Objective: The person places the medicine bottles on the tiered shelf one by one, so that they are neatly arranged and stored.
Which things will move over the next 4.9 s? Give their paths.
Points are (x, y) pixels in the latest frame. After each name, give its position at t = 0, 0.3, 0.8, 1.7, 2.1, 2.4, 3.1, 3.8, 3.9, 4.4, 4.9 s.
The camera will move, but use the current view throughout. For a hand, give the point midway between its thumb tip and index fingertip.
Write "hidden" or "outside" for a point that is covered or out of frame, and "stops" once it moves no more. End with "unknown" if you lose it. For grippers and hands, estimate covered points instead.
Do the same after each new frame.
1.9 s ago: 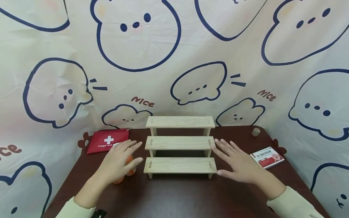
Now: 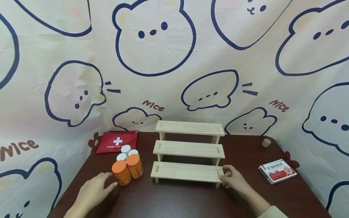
orange medicine bottle: (122, 173) (122, 173) (128, 173) (125, 171) (130, 163) (137, 149) (161, 127) (170, 121) (170, 121) (171, 120) (172, 117)
left hand: (111, 180) (113, 171) (119, 169) (118, 163) (126, 155) (133, 142) (157, 120) (168, 113) (168, 113) (170, 111) (171, 109)

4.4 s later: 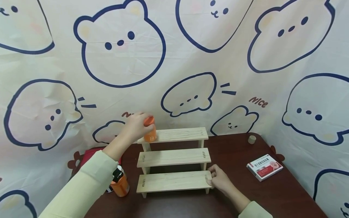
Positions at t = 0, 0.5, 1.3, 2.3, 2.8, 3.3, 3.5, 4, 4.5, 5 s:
left hand: (150, 120) (150, 117) (148, 116) (123, 128) (109, 143) (114, 160) (115, 164) (120, 176) (118, 177) (122, 179)

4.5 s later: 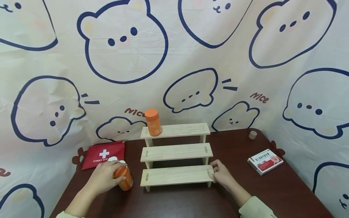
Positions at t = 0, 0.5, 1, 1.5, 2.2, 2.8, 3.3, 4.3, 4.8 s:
orange medicine bottle: (124, 179) (128, 180) (128, 180) (128, 176) (136, 172) (149, 159) (161, 146) (177, 131) (178, 120)
left hand: (123, 172) (126, 174) (127, 174) (125, 169) (134, 163) (147, 150) (160, 138) (175, 122) (176, 111)

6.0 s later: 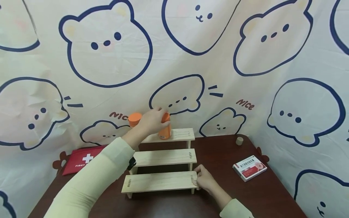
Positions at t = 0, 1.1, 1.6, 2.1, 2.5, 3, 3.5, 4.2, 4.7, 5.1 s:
left hand: (165, 116) (153, 112) (125, 117) (107, 126) (101, 133) (94, 146) (88, 156) (83, 173) (85, 179) (86, 178)

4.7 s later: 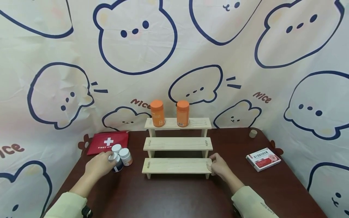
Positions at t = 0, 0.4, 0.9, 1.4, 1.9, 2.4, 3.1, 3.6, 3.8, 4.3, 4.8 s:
white bottle with dark blue label: (116, 162) (116, 163) (116, 164) (117, 165) (113, 163) (115, 163) (131, 161) (151, 153) (158, 150) (176, 146) (204, 133)
left hand: (110, 159) (111, 159) (111, 157) (112, 158) (109, 156) (112, 155) (128, 154) (146, 144) (155, 143) (174, 139) (202, 128)

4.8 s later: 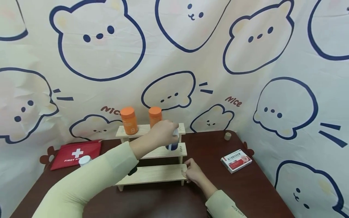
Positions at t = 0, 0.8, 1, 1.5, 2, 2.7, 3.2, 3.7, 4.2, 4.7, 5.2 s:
white bottle with dark blue label: (173, 140) (178, 124) stops
left hand: (173, 134) (176, 117) (176, 117) (177, 115) (177, 111) (159, 106) (139, 108) (117, 112) (104, 126) (96, 140) (88, 162)

